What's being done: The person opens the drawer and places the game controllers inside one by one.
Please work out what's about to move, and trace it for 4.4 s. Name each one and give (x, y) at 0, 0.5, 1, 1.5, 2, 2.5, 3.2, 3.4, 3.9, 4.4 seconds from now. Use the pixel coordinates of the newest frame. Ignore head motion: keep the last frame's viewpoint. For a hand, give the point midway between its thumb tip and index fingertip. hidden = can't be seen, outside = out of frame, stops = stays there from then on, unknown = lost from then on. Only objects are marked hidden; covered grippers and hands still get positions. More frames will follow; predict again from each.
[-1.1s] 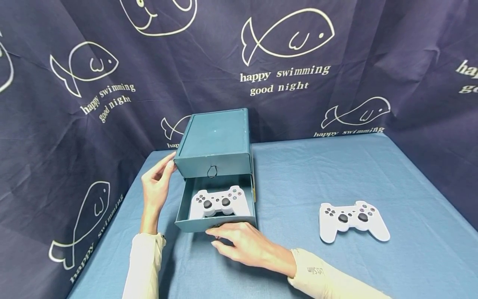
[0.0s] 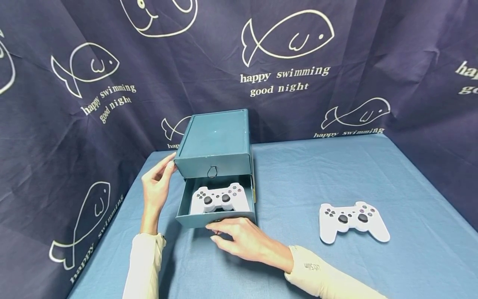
teal drawer: (215, 218) (215, 216) (216, 212) (216, 207) (217, 199) (217, 196) (217, 192) (217, 191) (218, 189) (218, 186)
white game controller: (218, 197) (218, 195) (218, 192) (219, 187) (219, 182) (219, 180) stops
right hand: (213, 234) (214, 231) (214, 227) (213, 221) (214, 214) (214, 211) (215, 206) (216, 205) (216, 203) (217, 200)

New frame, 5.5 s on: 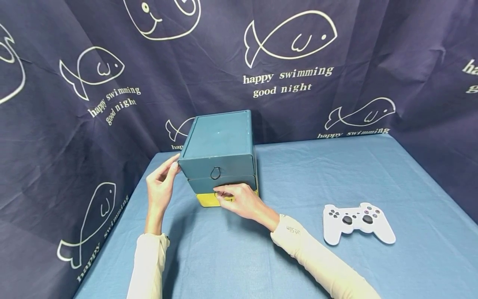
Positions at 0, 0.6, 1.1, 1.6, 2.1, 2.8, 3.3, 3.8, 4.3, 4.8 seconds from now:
yellow drawer: (227, 199) (227, 199) (227, 199) (227, 199) (226, 199) (226, 201) (226, 206) (226, 210) (226, 214) (226, 217)
right hand: (221, 195) (222, 199) (233, 205) (231, 208) (231, 210) (231, 214) (231, 221) (231, 229) (231, 236) (231, 242)

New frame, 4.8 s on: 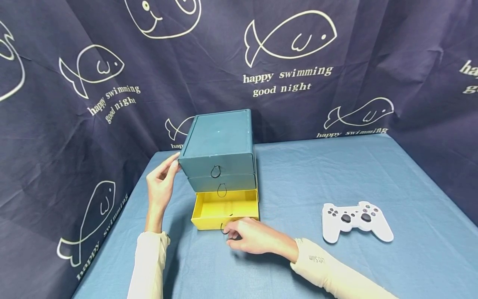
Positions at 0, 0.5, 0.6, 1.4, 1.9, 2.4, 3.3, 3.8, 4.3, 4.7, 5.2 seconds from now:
right hand: (230, 240) (230, 246) (230, 248) (229, 258) (229, 259) (230, 256) (281, 237) (319, 222) (379, 211) (386, 215) (382, 221)

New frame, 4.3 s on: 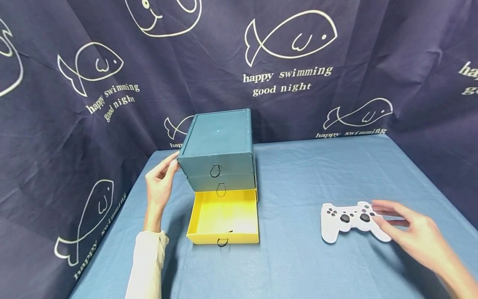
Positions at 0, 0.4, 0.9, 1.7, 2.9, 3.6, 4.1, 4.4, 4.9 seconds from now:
white game controller: (355, 217) (355, 217) (355, 217) (354, 217) (350, 217) (336, 214) (324, 210) (316, 208) (297, 204)
right hand: (378, 211) (385, 215) (381, 221) (377, 223) (374, 222) (361, 219) (349, 215) (338, 212) (320, 206)

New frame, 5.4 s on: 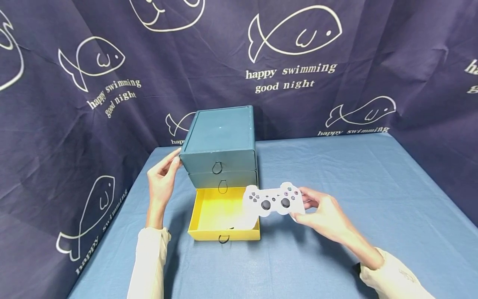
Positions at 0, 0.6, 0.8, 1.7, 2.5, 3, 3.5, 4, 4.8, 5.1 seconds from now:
white game controller: (274, 201) (256, 203) (252, 202) (238, 201) (227, 202) (227, 206) (228, 206) (227, 206) (223, 215) (223, 215)
right hand: (298, 202) (281, 204) (277, 204) (264, 204) (255, 204) (251, 207) (249, 208) (248, 211) (246, 210) (241, 218)

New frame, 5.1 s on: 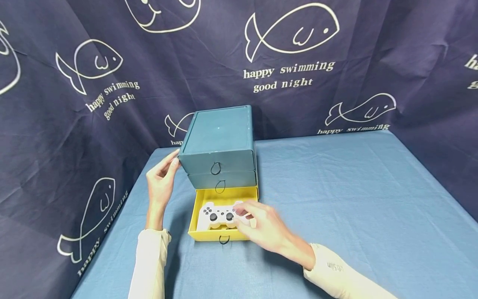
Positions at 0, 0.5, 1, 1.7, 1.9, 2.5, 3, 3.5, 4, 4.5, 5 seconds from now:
yellow drawer: (225, 228) (225, 228) (225, 228) (224, 228) (224, 228) (224, 225) (224, 224) (224, 222) (224, 220) (224, 218) (224, 216)
white game controller: (222, 215) (222, 215) (222, 215) (222, 215) (222, 214) (223, 212) (223, 210) (223, 208) (223, 208) (223, 206) (223, 203)
right hand: (240, 218) (230, 245) (228, 248) (227, 252) (227, 251) (227, 246) (226, 244) (226, 241) (226, 239) (227, 236) (227, 233)

